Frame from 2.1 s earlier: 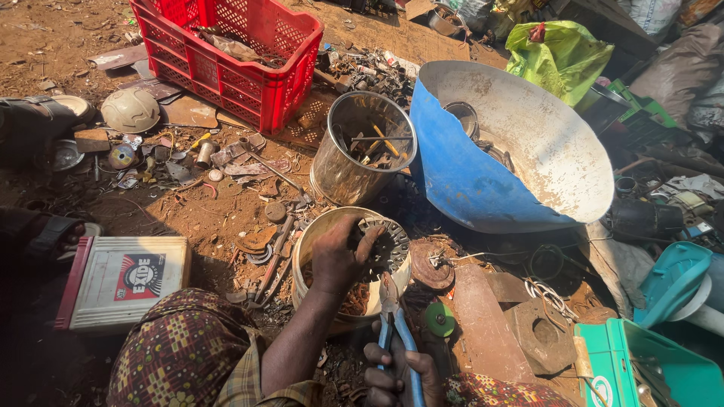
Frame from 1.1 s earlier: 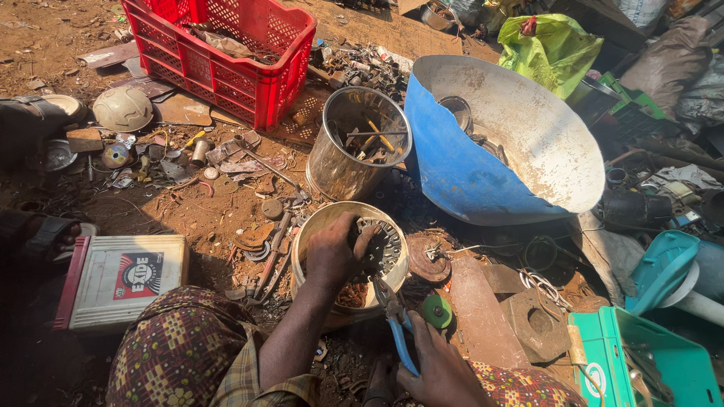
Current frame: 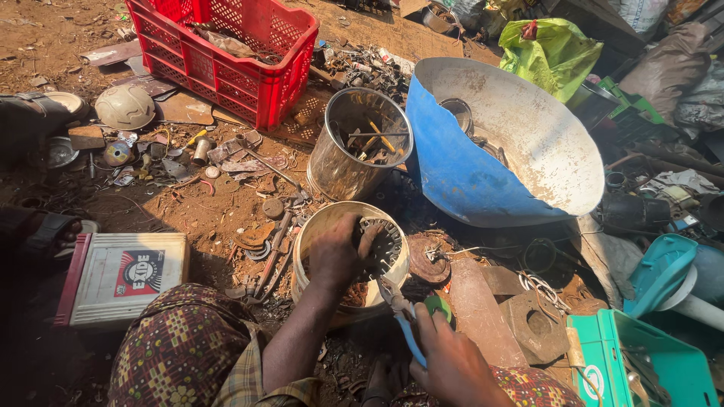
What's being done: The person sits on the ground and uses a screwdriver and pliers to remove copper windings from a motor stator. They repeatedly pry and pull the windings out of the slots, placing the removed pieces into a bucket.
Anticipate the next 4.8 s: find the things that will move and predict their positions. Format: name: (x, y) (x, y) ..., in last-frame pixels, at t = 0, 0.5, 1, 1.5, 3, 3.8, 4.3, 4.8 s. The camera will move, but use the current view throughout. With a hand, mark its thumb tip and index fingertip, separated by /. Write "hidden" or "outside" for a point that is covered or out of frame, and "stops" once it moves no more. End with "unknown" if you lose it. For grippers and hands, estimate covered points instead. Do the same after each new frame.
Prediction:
round slotted metal motor stator: (376, 244) (380, 247) (373, 243) (367, 239) (381, 234) (386, 234) (374, 237) (353, 218)
blue-handled pliers: (406, 320) (394, 327) (413, 301) (421, 281) (430, 299) (404, 309) (431, 293) (410, 287)
left hand: (379, 229)/(360, 219) (381, 232)/(362, 223) (378, 226)/(359, 222) (355, 215)/(344, 218) (374, 220)/(356, 222) (385, 219)/(364, 215) (368, 212)/(357, 208) (350, 214)/(351, 207)
right hand: (424, 355)/(423, 301) (405, 358)/(364, 326) (444, 334)/(426, 282) (459, 312)/(434, 267) (439, 333)/(426, 286) (399, 351)/(416, 296) (453, 340)/(441, 276) (418, 309)/(394, 279)

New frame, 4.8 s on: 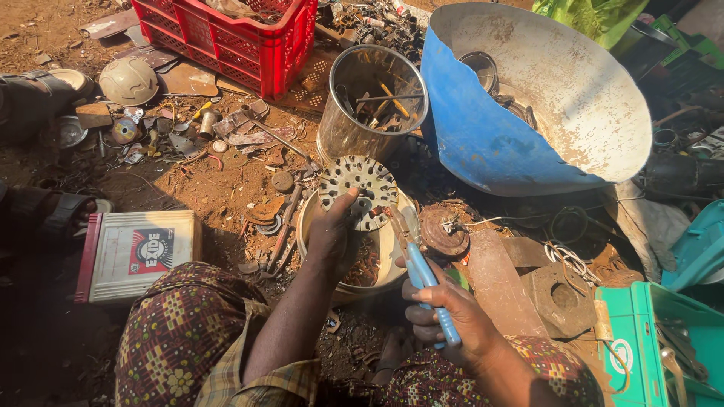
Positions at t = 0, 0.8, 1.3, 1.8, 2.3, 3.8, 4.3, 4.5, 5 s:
round slotted metal motor stator: (358, 192) (370, 202) (373, 197) (361, 187) (365, 188) (358, 195) (379, 206) (346, 181) (339, 181)
blue-handled pliers: (420, 269) (418, 260) (419, 268) (411, 275) (397, 278) (377, 285) (386, 297) (385, 363) (433, 267)
left hand: (354, 188)/(356, 180) (369, 205)/(366, 189) (374, 205)/(365, 184) (349, 183)/(338, 166) (361, 179)/(356, 164) (361, 179)/(344, 175) (381, 195)/(362, 180) (348, 161)/(330, 159) (313, 150)/(309, 156)
right hand: (428, 294)/(403, 259) (414, 304)/(429, 249) (414, 286)/(410, 256) (416, 307)/(411, 262) (399, 321)/(400, 281) (373, 314)/(379, 289) (373, 335)/(381, 308) (389, 397)/(369, 345) (429, 277)/(424, 273)

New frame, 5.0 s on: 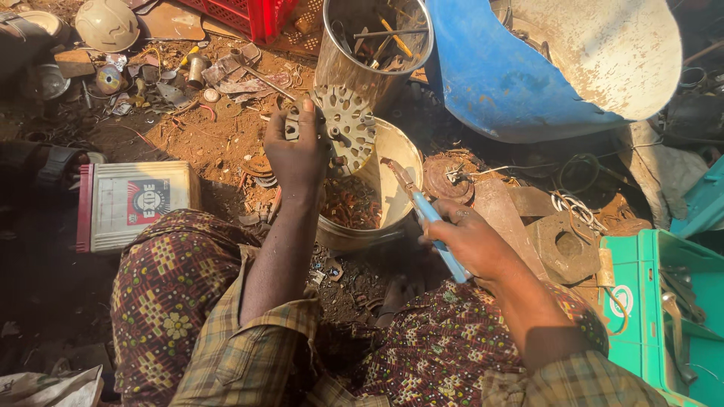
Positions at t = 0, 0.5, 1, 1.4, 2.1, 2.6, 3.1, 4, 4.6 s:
round slotted metal motor stator: (334, 129) (323, 133) (336, 136) (335, 139) (342, 137) (341, 145) (348, 139) (358, 146) (349, 123)
red-orange screwdriver: hidden hidden hidden hidden hidden hidden (463, 142) (417, 206) (386, 193)
left hand: (305, 94)/(302, 102) (301, 120)/(294, 118) (312, 134)/(309, 130) (313, 137)/(313, 131) (318, 140)/(317, 122) (316, 144)/(313, 125) (321, 130)/(317, 123) (343, 124)/(330, 124) (351, 124)/(334, 115)
right hand: (426, 227)/(421, 224) (447, 214)/(440, 210) (424, 228)/(423, 230) (413, 241)/(414, 244) (418, 250)/(419, 254) (426, 235)/(428, 239) (472, 165)/(465, 163) (426, 229)/(425, 212) (394, 231)/(379, 225)

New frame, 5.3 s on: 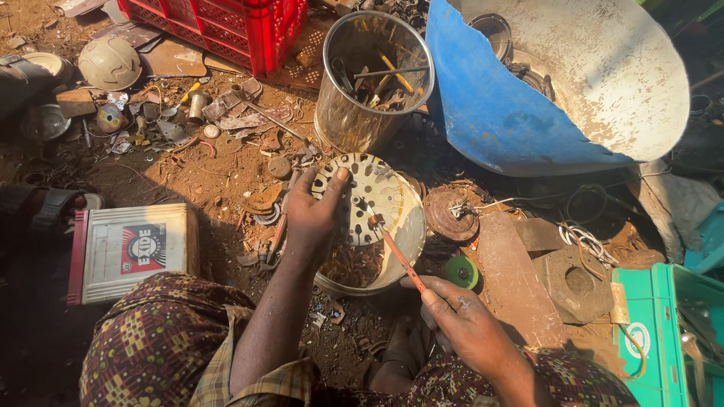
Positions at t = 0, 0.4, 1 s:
red-orange screwdriver: (400, 257) (392, 254) (441, 206)
left hand: (339, 173)/(332, 165) (353, 177)/(335, 173) (328, 170)/(322, 171)
right hand: (425, 295)/(404, 287) (401, 282)/(380, 287) (417, 250)/(417, 248)

